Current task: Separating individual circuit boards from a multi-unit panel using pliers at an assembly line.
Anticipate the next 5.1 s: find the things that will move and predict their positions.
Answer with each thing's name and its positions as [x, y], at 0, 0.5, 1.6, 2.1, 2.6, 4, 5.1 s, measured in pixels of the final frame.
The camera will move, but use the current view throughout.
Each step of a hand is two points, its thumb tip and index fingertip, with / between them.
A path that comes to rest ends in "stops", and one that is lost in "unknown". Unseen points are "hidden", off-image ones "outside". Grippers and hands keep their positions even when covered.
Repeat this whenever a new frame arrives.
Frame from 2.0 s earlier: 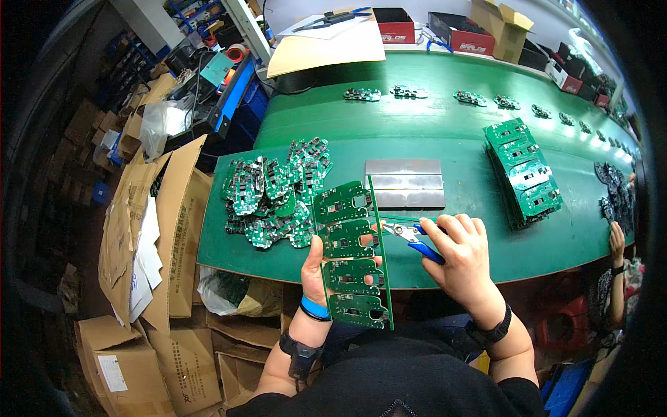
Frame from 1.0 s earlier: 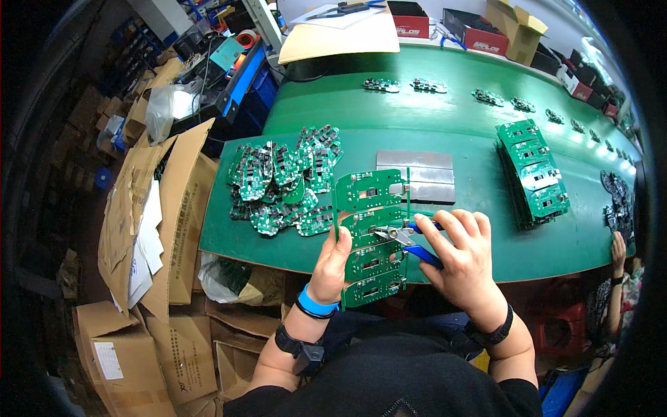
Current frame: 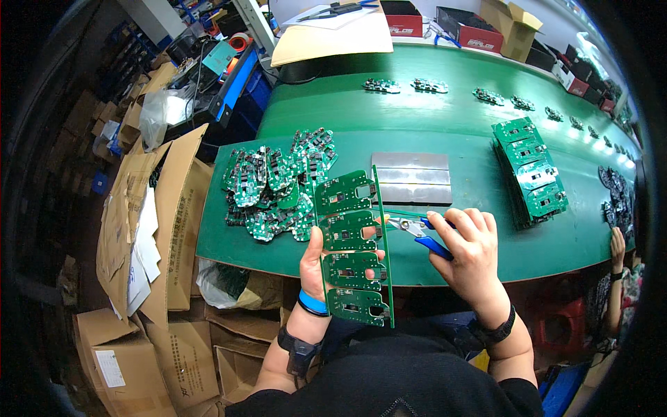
blue-handled cutting pliers: [419, 229] [404, 259] [397, 257] [395, 258] [396, 257] [394, 256] [402, 273]
green four-board circuit panel: [352, 248] [357, 228] [362, 230] [360, 231] [361, 230] [360, 231] [351, 222]
left hand: [310, 224]/[360, 210] [313, 211]/[360, 198] [323, 209]/[358, 193] [327, 211]/[356, 192] [331, 211]/[357, 192] [324, 210]/[352, 191] [309, 199]/[358, 191]
right hand: [435, 255]/[433, 216] [429, 276]/[419, 235] [421, 275]/[413, 234] [421, 275]/[411, 234] [423, 274]/[412, 234] [425, 270]/[408, 236] [432, 285]/[420, 245]

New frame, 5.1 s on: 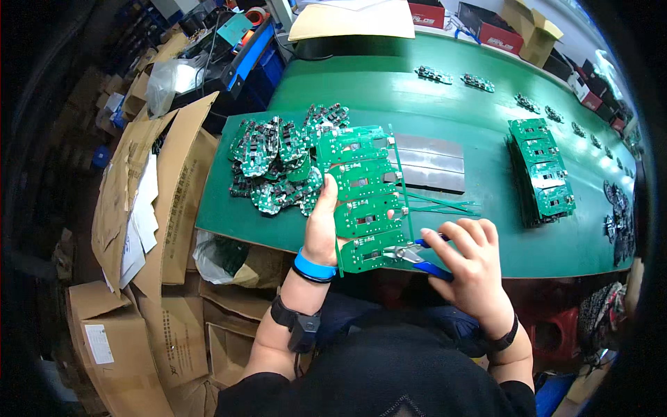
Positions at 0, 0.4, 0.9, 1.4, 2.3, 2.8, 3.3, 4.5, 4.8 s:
blue-handled cutting pliers: [416, 255] [412, 257] [408, 259] [409, 254] [469, 237] [475, 231] stops
green four-board circuit panel: [365, 200] [366, 198] [368, 201] [366, 200] [377, 230] [401, 251] [416, 124] [432, 140] [423, 131]
left hand: [323, 172]/[374, 169] [331, 173]/[370, 167] [332, 172]/[376, 170] [327, 172]/[372, 169] [339, 199]/[388, 193] [365, 207]/[421, 214] [421, 120]/[422, 100] [435, 140]/[442, 125] [442, 128]/[437, 105]

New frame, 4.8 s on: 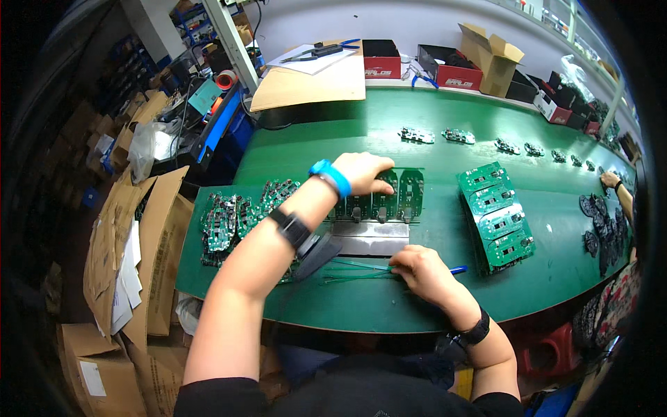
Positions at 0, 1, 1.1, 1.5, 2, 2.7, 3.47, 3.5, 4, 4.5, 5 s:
green four-board circuit panel: [375, 196] [360, 220] [357, 222] [367, 213] [369, 197] hidden hidden hidden hidden hidden hidden
small green circuit board: hidden hidden hidden hidden hidden [369, 131] [387, 128] stops
small green circuit board: hidden hidden hidden hidden hidden [365, 148] [332, 131] stops
small green circuit board: hidden hidden hidden hidden hidden [396, 220] [399, 214] [398, 214] [286, 131] [275, 140] [283, 140]
small green circuit board: hidden hidden hidden hidden hidden hidden [431, 261] [431, 261] [416, 250] [399, 238] [378, 224]
thin green panel edge strip: hidden hidden hidden hidden hidden [363, 218] [363, 218] [363, 218] [363, 218] [370, 246] [376, 265]
left hand: [392, 192]/[388, 168] [379, 207]/[379, 200] [372, 187]/[367, 181] [357, 227]/[356, 210] [360, 174]/[357, 171] [359, 121]/[352, 129] [356, 121]/[362, 132] [375, 135]/[384, 142] [280, 126]/[275, 120] [272, 122]/[261, 126] [382, 241]/[388, 216]
right hand: [395, 269]/[397, 265] [401, 236]/[390, 223] [400, 217]/[399, 206] [395, 217]/[400, 210] [384, 181]/[392, 179] [400, 219]/[401, 211] [406, 222]/[406, 215] [406, 221]/[406, 214] [417, 236]/[418, 221] [419, 242]/[419, 237] [401, 221]/[402, 202]

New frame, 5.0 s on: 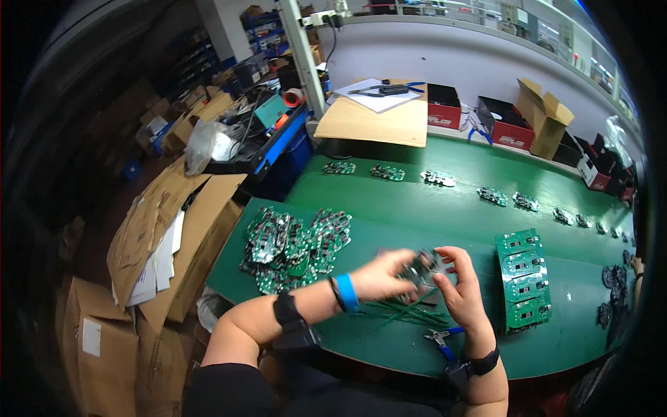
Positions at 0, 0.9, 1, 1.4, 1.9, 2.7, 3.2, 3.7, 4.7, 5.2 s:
blue-handled cutting pliers: [442, 338] [442, 338] [442, 338] [442, 338] [442, 338] [409, 314] [398, 305] stops
green four-board circuit panel: [524, 277] [524, 277] [524, 277] [520, 264] [395, 293] [363, 318] [361, 323] [361, 323] [355, 325] [353, 324]
small green circuit board: [419, 271] [276, 225] [272, 226] [275, 235] [275, 247] stops
left hand: [418, 287]/[428, 264] [290, 228]/[278, 213] [288, 233]/[275, 218] [296, 238]/[283, 216] [387, 284]/[402, 272] [337, 297]/[375, 299] [341, 305]/[370, 297] [339, 306]/[368, 299] [334, 304]/[365, 301] [332, 303]/[363, 300]
right hand: [439, 272]/[444, 254] [471, 295]/[473, 293] [499, 284]/[506, 281] [503, 296]/[539, 250] [392, 345]/[432, 290] [417, 332]/[426, 300] [411, 325]/[415, 289] stops

